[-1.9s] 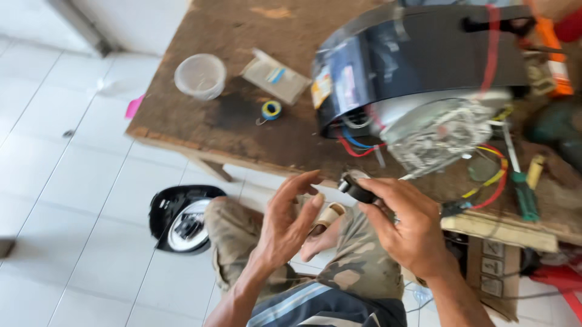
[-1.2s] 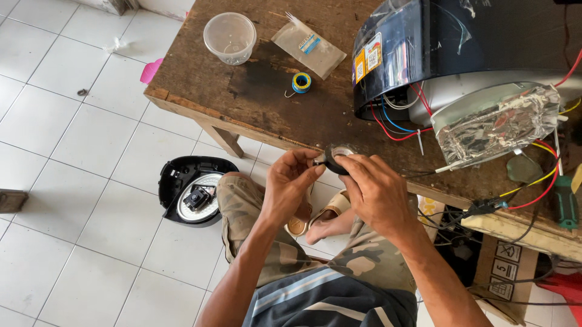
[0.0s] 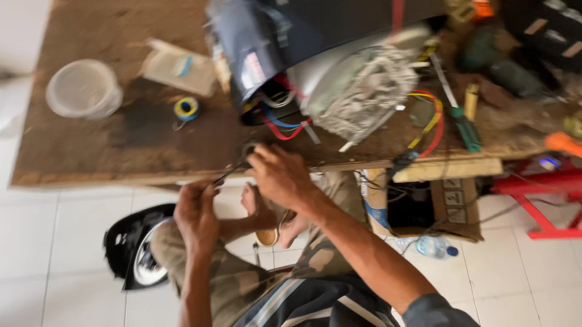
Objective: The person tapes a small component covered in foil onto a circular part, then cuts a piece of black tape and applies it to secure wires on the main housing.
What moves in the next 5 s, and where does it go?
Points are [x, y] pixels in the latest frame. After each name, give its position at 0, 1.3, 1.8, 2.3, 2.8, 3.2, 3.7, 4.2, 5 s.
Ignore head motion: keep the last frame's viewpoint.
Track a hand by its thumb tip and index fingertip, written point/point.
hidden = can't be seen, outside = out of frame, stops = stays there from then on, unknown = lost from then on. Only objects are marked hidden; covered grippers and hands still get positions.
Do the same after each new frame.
red-handled scissors: hidden outside outside [440, 218] [347, 237] [268, 253] [242, 215] [269, 206] [261, 167]
small piece of black tape: hidden hidden hidden hidden hidden hidden hidden [207, 194] [237, 191]
left hand: [209, 193]/[208, 192] [202, 190]/[206, 190] [197, 205]/[200, 201] [208, 191]/[216, 194] [206, 195]/[216, 199] [208, 192]/[217, 197] [209, 192]/[217, 194] [202, 200]/[209, 200] [235, 198]/[237, 193]
right hand: [250, 178]/[253, 171] outside outside [441, 198]/[428, 202] unknown

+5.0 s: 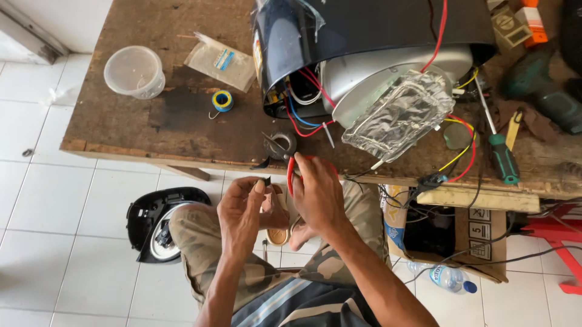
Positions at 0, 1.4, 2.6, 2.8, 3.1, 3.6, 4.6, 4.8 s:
red-handled scissors: [293, 163] [302, 150] stops
square foil-covered pad: [400, 117] [400, 117] [412, 122] [411, 120] [406, 120] [412, 123] [406, 131] [404, 139]
round grey metal plate: [389, 102] [389, 102] [401, 110] [399, 109] [395, 110] [400, 112] stops
small piece of black tape: [266, 182] hidden hidden hidden hidden hidden [390, 98] [386, 99]
left hand: [264, 188]/[265, 184] [312, 205]/[307, 172] [375, 150]/[381, 136] [370, 138]/[368, 146] [374, 123]/[356, 150] [384, 115]/[367, 144] [374, 109]/[365, 135] [374, 109]/[360, 138]
right hand: [296, 180]/[296, 156] [373, 183]/[378, 177] [448, 110]/[501, 81] [448, 109]/[506, 77] [439, 108]/[505, 75] [404, 96]/[501, 44] [404, 101]/[406, 98] [396, 98]/[410, 99]

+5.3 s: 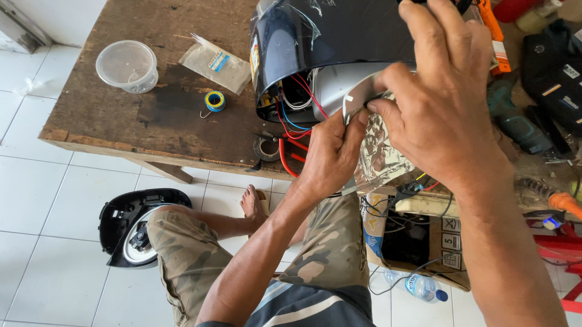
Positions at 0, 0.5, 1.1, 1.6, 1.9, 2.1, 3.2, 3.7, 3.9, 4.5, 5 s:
square foil-covered pad: [386, 145] [395, 134] [385, 136] [383, 146] [384, 147] [390, 141] [391, 140] [392, 128] [400, 131] [419, 126] [423, 120]
round grey metal plate: [387, 125] [387, 120] [382, 120] [384, 124] [385, 125] [389, 123] [387, 122] [378, 123] [387, 125] [408, 120] [413, 116]
small piece of black tape: [372, 100] [370, 99] [388, 102] [365, 107] [367, 105] [373, 106] hidden [349, 120] [348, 120] hidden hidden
left hand: [364, 119]/[347, 143] [363, 121]/[348, 143] [354, 117]/[354, 133] [362, 118]/[351, 139] [364, 120]/[351, 140] [374, 127]/[359, 143] [368, 101]/[362, 130] [347, 118]/[354, 110] [358, 129]/[356, 119] [404, 80]/[393, 96] [398, 76]/[391, 95]
right hand: [370, 110]/[393, 86] [400, 84]/[441, 47] [399, 99]/[408, 98] [377, 86]/[387, 102] [371, 86]/[385, 96] [371, 109]/[406, 50] [368, 112]/[421, 38] [428, 141]/[438, 129] [441, 137]/[448, 131] [472, 105]/[461, 115] [474, 128]/[459, 135]

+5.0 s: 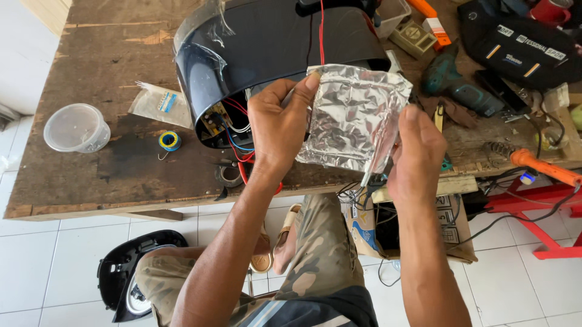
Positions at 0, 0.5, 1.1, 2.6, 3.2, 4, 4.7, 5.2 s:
red-handled scissors: [246, 167] [246, 167] [246, 167] [248, 175] [255, 231] [257, 204] [249, 169] [249, 169]
square foil-covered pad: [353, 118] [349, 114] [350, 128] [335, 138] stops
round grey metal plate: [344, 116] [340, 115] [338, 121] [328, 124] stops
small piece of black tape: hidden hidden hidden hidden hidden [211, 206] [255, 215] [276, 226]
left hand: [314, 84]/[315, 102] [304, 79]/[308, 96] [184, 191]/[180, 182] [226, 209]/[230, 209] [218, 208]/[223, 211] [213, 213]/[217, 215] [252, 218]/[252, 194] [270, 235]/[279, 203]
right hand: [402, 115]/[392, 124] [390, 123]/[386, 129] [379, 157]/[389, 142] [262, 190]/[251, 163] [247, 240]/[249, 233] [245, 222]/[254, 191] [261, 223]/[250, 211] [281, 224]/[274, 227]

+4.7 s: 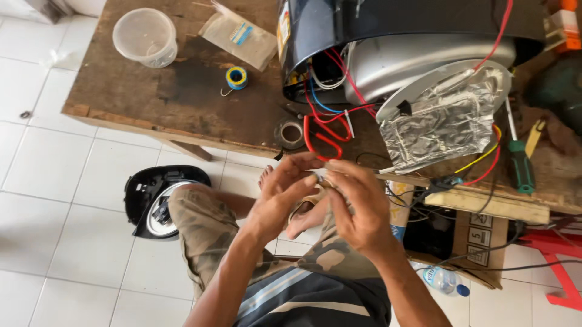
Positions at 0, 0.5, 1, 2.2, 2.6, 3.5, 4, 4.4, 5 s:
square foil-covered pad: [438, 122] [438, 122] [438, 122] [455, 117] [455, 118] [458, 118] [459, 117] [458, 119] [449, 116]
round grey metal plate: [442, 105] [442, 105] [442, 105] [438, 115] [435, 115] [437, 114] [438, 113] [438, 115] [428, 113]
small piece of black tape: [321, 182] [343, 200] hidden hidden hidden hidden hidden [469, 169] [460, 159]
left hand: [317, 184]/[316, 159] [335, 207]/[344, 176] [373, 144]/[376, 133] [374, 128]/[380, 135] [394, 128]/[399, 138] [462, 173]/[456, 172] [463, 170]/[461, 170] [469, 169]/[466, 161] [463, 166]/[458, 162]
right hand: [328, 192]/[324, 177] [352, 199]/[345, 201] [442, 176]/[509, 169] [477, 147]/[548, 133] [476, 151]/[537, 136] [470, 161]/[535, 143] [482, 176]/[532, 159] [473, 181]/[479, 177] [459, 171]/[467, 178]

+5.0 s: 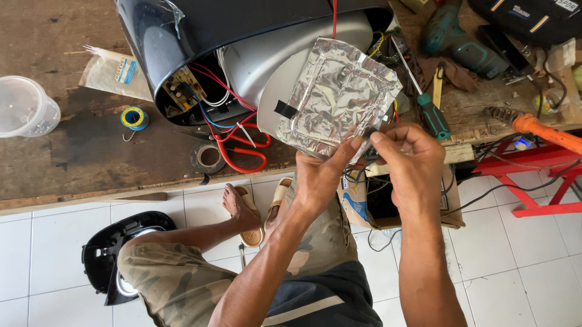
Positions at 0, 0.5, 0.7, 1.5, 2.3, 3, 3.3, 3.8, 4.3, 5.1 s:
small piece of black tape: [286, 109] [285, 109] [286, 108] [285, 108] [280, 104] [276, 107] [279, 107] [282, 109] [281, 102] [277, 101]
left hand: [365, 142]/[363, 139] [363, 142]/[361, 137] [364, 141]/[362, 139] [366, 143]/[366, 145] [364, 139]/[364, 137] [362, 143]/[364, 144] [363, 143]/[365, 145] [322, 142]/[327, 149] [321, 137]/[322, 140] [313, 138]/[316, 140]
right hand: [372, 145]/[382, 148] [370, 144]/[380, 147] [369, 143]/[380, 146] [370, 141]/[380, 138] [384, 140]/[390, 133] [370, 138]/[368, 143] [368, 133]/[366, 144] [374, 128]/[375, 138] [389, 95]/[391, 118] [401, 97]/[396, 92]

